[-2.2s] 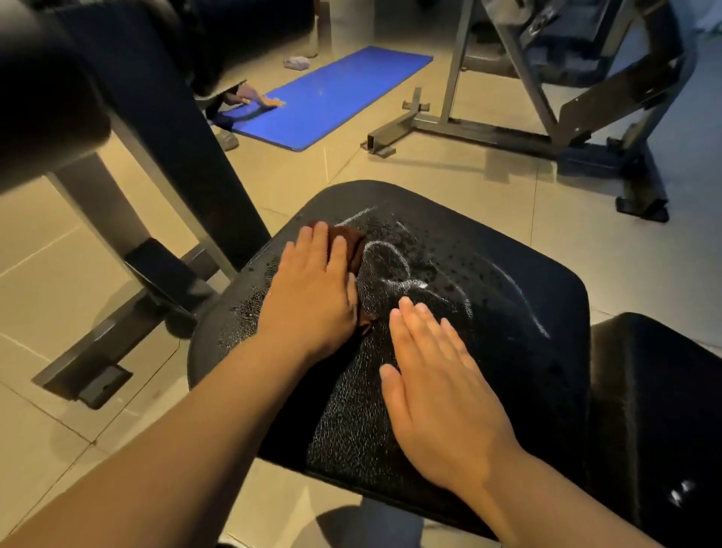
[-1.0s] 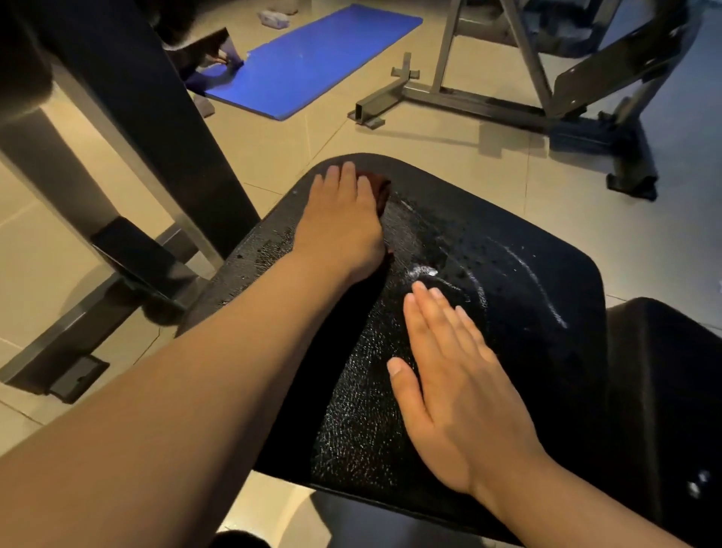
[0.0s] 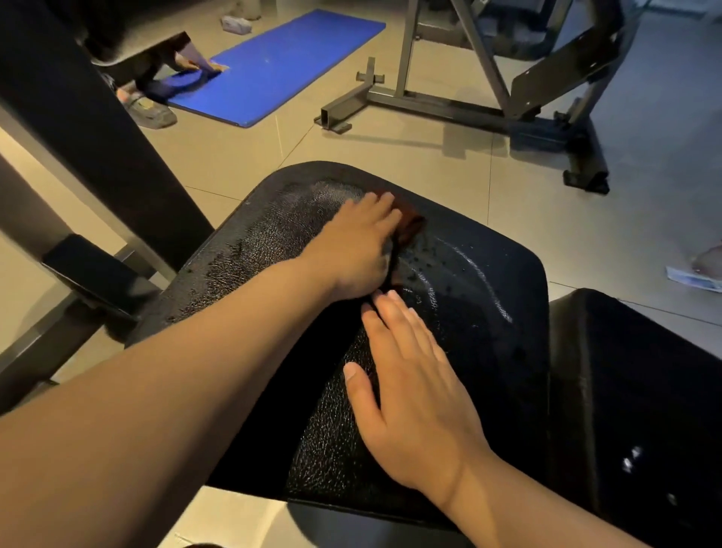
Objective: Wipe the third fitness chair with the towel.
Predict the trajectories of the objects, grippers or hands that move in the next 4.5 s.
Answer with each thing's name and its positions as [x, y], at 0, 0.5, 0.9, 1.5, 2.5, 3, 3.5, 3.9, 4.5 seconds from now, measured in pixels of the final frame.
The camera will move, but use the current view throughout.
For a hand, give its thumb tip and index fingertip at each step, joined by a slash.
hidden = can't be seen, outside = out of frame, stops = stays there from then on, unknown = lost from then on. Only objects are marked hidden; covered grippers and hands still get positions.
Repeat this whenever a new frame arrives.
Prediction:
dark brown towel: [406, 226] [394, 264] [379, 231] [432, 249] [467, 245] [426, 259] [419, 271] [429, 266] [411, 240]
left hand: [389, 243]/[396, 204] [345, 264]/[355, 247] [340, 262]/[353, 245] [353, 268]/[369, 231] [372, 276]/[379, 243] [372, 273]/[382, 245] [371, 272]/[382, 242] [374, 271]/[383, 241] [368, 264]/[374, 225]
right hand: [349, 361]/[361, 299] [351, 357]/[369, 302] [368, 290]/[359, 245] [443, 305]/[424, 248] [467, 285]/[460, 239] [441, 303]/[418, 256] [441, 317]/[412, 272] [447, 315]/[421, 266] [435, 275]/[413, 234]

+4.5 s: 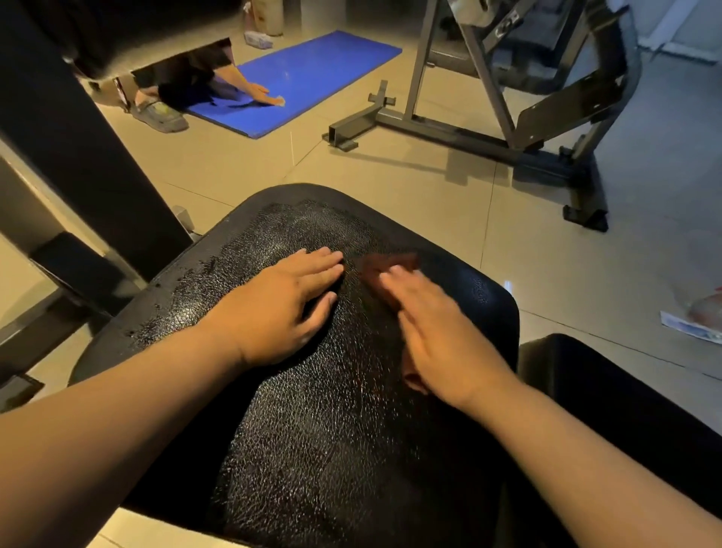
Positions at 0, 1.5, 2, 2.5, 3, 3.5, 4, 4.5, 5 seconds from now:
dark brown towel: [381, 271] [456, 277] [466, 286] [425, 329] [405, 273] [393, 276] [340, 246] [328, 224] [324, 198]
left hand: [336, 292]/[347, 253] [339, 300]/[345, 266] [332, 297]/[342, 268] [468, 371]/[447, 306] [414, 332]/[409, 306] [373, 308]/[389, 260] [324, 268]/[329, 224] [315, 250]/[320, 209] [329, 235]/[319, 195]
right hand: [403, 308]/[385, 265] [455, 298]/[465, 263] [454, 312]/[474, 277] [473, 341]/[465, 299] [446, 325]/[452, 283] [446, 324]/[451, 281] [442, 326]/[448, 287] [440, 329]/[445, 287] [439, 327]/[446, 281]

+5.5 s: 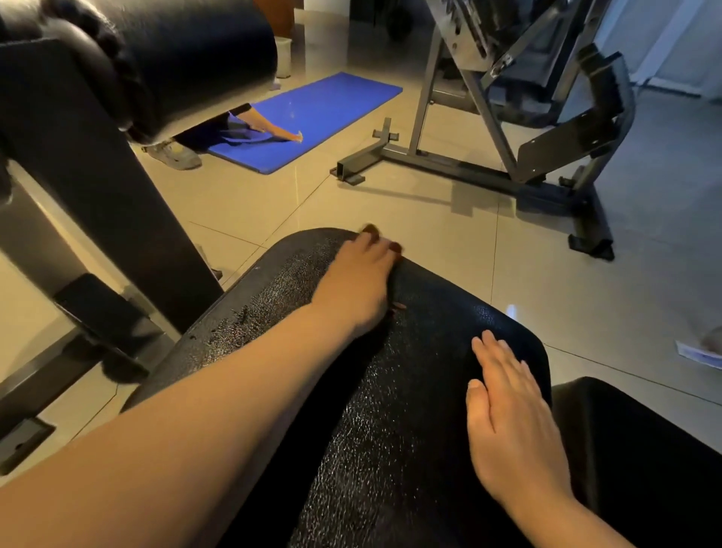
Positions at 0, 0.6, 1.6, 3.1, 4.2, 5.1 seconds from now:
dark brown towel: [384, 244] [244, 294] [413, 414] outside [691, 502] [666, 435]
left hand: [390, 285]/[396, 247] [232, 336]/[243, 294] [430, 497]/[431, 407] [547, 524]/[531, 441] outside/[626, 471] [680, 528]/[637, 437]
right hand: [474, 376]/[475, 330] [472, 377]/[474, 332] [487, 445]/[479, 391] outside outside/[710, 493] [669, 485]/[682, 423]

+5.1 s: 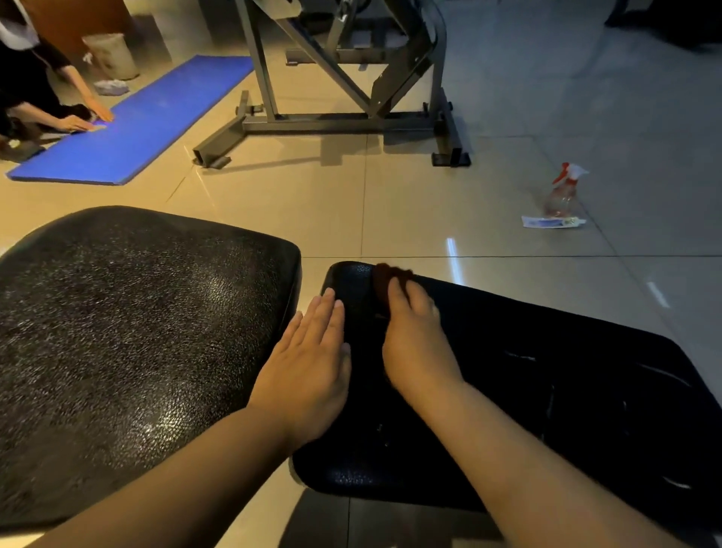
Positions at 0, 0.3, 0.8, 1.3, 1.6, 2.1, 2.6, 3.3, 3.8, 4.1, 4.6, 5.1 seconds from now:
dark brown towel: [387, 282] [415, 284] [414, 352] [406, 381] [455, 378] [431, 393] [434, 353] [456, 335] [467, 339] [451, 362] [501, 367] [498, 365]
left hand: [348, 343]/[340, 290] [350, 329]/[342, 286] [350, 344]/[346, 304] [379, 366]/[368, 316] [398, 389]/[380, 331] [416, 417]/[400, 354] [417, 425]/[410, 355] [398, 406]/[401, 343] [405, 406]/[396, 351] [415, 383]/[395, 334] [434, 372]/[402, 324] [436, 365]/[404, 321]
right hand: [393, 320]/[399, 269] [421, 319]/[425, 273] [417, 408]/[424, 336] [417, 437]/[417, 361] [460, 436]/[469, 363] [436, 444]/[443, 374] [445, 399]/[444, 345] [464, 376]/[473, 329] [479, 400]/[480, 331] [472, 416]/[460, 347] [541, 424]/[508, 362] [534, 409]/[501, 353]

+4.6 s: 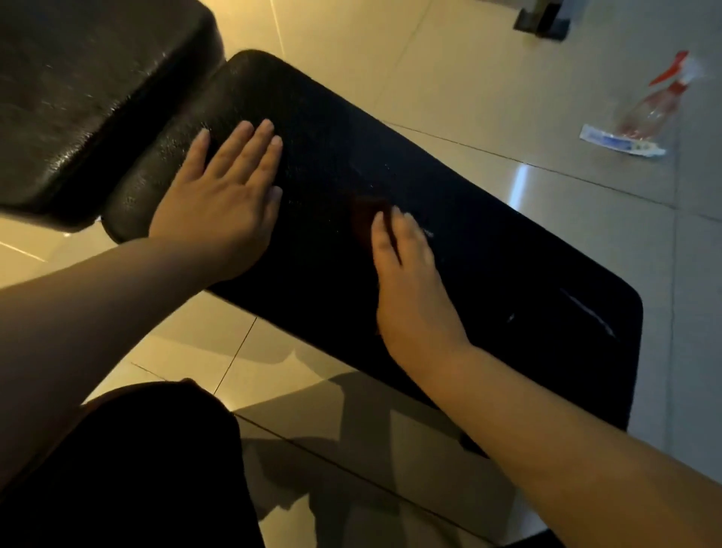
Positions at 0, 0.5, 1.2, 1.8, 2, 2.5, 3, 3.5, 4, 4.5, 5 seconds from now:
dark brown towel: [368, 217] [361, 211] [365, 221] [385, 234] [372, 235] [398, 227] [408, 204] [398, 219] [412, 212] [438, 246] [443, 199]
left hand: [279, 188]/[275, 132] [287, 184]/[279, 130] [349, 254]/[343, 194] [346, 249]/[341, 194] [349, 246]/[340, 192] [374, 241]/[354, 187] [381, 236]/[360, 183] [387, 243]/[378, 190] [395, 249]/[384, 199] [461, 245]/[395, 199] [434, 226]/[424, 194]
right hand: [385, 288]/[381, 216] [381, 269]/[378, 204] [381, 277]/[377, 210] [395, 306]/[394, 231] [396, 274]/[380, 224] [427, 269]/[407, 216] [425, 255]/[406, 196] [428, 247]/[403, 205] [440, 246]/[415, 206] [469, 261]/[438, 225] [490, 250]/[466, 196]

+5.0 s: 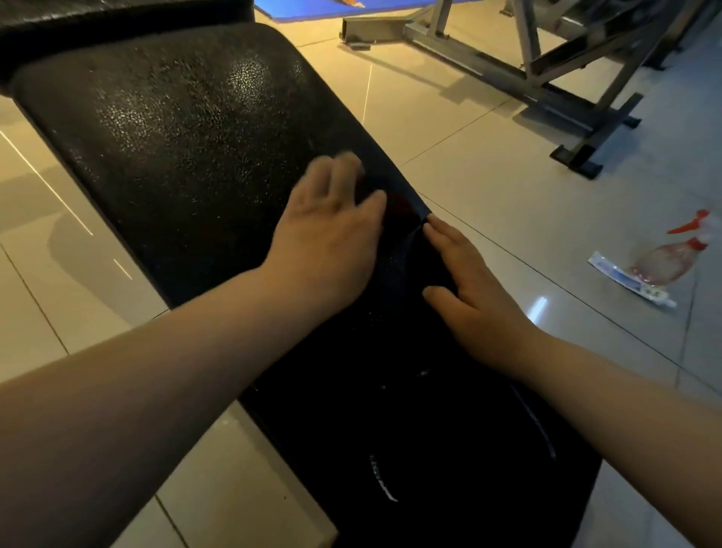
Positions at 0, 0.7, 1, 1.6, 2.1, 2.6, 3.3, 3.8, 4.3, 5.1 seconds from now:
dark brown towel: [389, 208] [460, 263] [438, 234] [379, 314] [411, 313] [409, 398] [430, 338] [434, 263] [425, 256] [326, 230]
left hand: [369, 231]/[373, 198] [446, 294]/[462, 248] [412, 226]/[442, 198] [354, 288]/[398, 264] [379, 302]/[417, 282] [371, 320]/[425, 295] [380, 327]/[421, 278] [395, 319]/[416, 253] [364, 312]/[388, 260] [291, 285]/[296, 233]
right hand: [428, 288]/[421, 223] [449, 300]/[454, 234] [440, 316]/[446, 228] [399, 355]/[395, 293] [418, 358]/[400, 312] [438, 407]/[410, 359] [415, 384]/[411, 313] [428, 331]/[425, 260] [447, 313]/[435, 261] [357, 290]/[333, 243]

